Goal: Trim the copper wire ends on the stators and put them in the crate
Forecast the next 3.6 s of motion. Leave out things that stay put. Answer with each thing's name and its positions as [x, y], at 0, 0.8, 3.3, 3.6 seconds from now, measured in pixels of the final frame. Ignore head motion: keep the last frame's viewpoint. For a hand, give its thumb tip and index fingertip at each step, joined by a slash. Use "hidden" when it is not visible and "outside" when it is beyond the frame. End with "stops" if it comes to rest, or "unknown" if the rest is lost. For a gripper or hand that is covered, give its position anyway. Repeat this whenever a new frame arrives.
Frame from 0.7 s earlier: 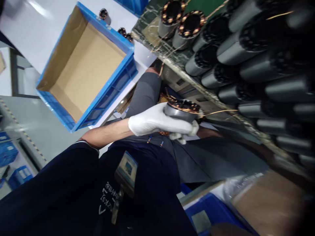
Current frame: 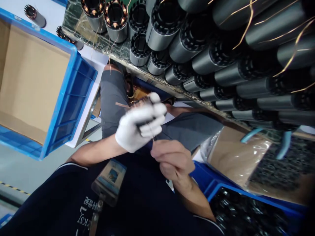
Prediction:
copper-wound stator: [145, 113] [153, 123] [154, 141] [147, 147]
left hand: [157, 105]/[157, 101] [167, 120]/[161, 124] [157, 159]/[160, 139] [163, 151]/[159, 155]

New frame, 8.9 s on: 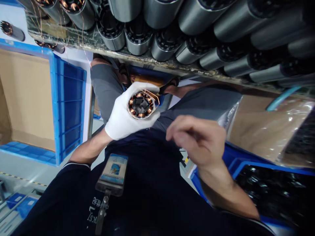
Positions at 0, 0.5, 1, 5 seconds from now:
copper-wound stator: [141, 106] [143, 126] [145, 124] outside
left hand: [161, 112]/[158, 93] [158, 131]/[151, 113] [152, 124]/[153, 117] outside
right hand: [167, 132]/[173, 139] [169, 104]/[169, 107] unknown

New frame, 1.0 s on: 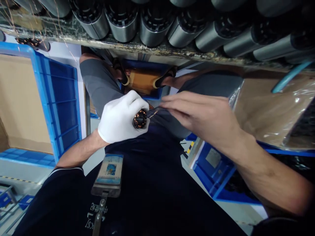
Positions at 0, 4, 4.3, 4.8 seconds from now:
copper-wound stator: [140, 119] outside stops
copper-wound stator: hidden outside [13, 31] [132, 103]

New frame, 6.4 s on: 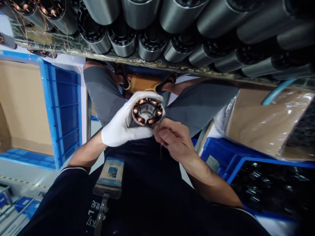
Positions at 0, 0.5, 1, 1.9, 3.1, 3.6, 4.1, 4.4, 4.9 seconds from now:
copper-wound stator: [147, 113] [146, 113] [139, 114] [140, 124] [159, 126] [159, 132] [157, 129] [168, 133] [157, 118]
left hand: [158, 136]/[158, 102] [153, 114]/[154, 110] [159, 126]/[153, 95] [151, 129]/[151, 120] [156, 149]/[156, 125] [158, 136]/[167, 125] [165, 135]/[162, 134] [170, 137]/[167, 131] [166, 126]/[166, 117]
right hand: [157, 130]/[162, 140] [157, 136]/[167, 147] [161, 134]/[164, 137] [163, 126]/[164, 122] [164, 129]/[171, 136] [174, 150]/[177, 135] [175, 133]/[183, 140] [172, 144]/[186, 147] [270, 101]/outside

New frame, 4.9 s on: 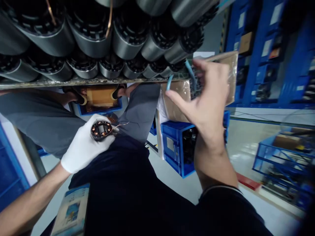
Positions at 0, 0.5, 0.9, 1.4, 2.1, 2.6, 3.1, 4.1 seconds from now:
copper-wound stator: [102, 130] [82, 131] [69, 139] [65, 141] [90, 127] [88, 139] [92, 136] [104, 136]
blue-handled wire cutters: [181, 74] [147, 103] [113, 132] [106, 132] [105, 107] [118, 137] [120, 136] [122, 133]
left hand: [112, 135]/[110, 126] [101, 129]/[84, 118] [95, 137]/[70, 123] [87, 136]/[63, 127] [81, 146]/[70, 126] [101, 149]/[95, 137] [103, 143]/[94, 136] [110, 143]/[104, 137]

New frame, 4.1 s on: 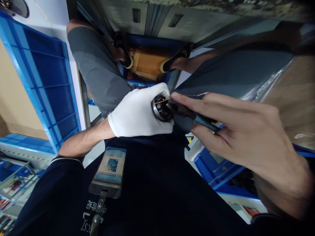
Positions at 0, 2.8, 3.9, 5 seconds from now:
copper-wound stator: hidden hidden [126, 92] [148, 99]
copper-wound stator: [163, 108] outside outside hidden
blue-handled wire cutters: [190, 114] [154, 102] [162, 98] [182, 117]
right hand: [194, 118]/[173, 95] [146, 111]/[143, 99] [148, 103]/[139, 87] [187, 117]/[160, 90]

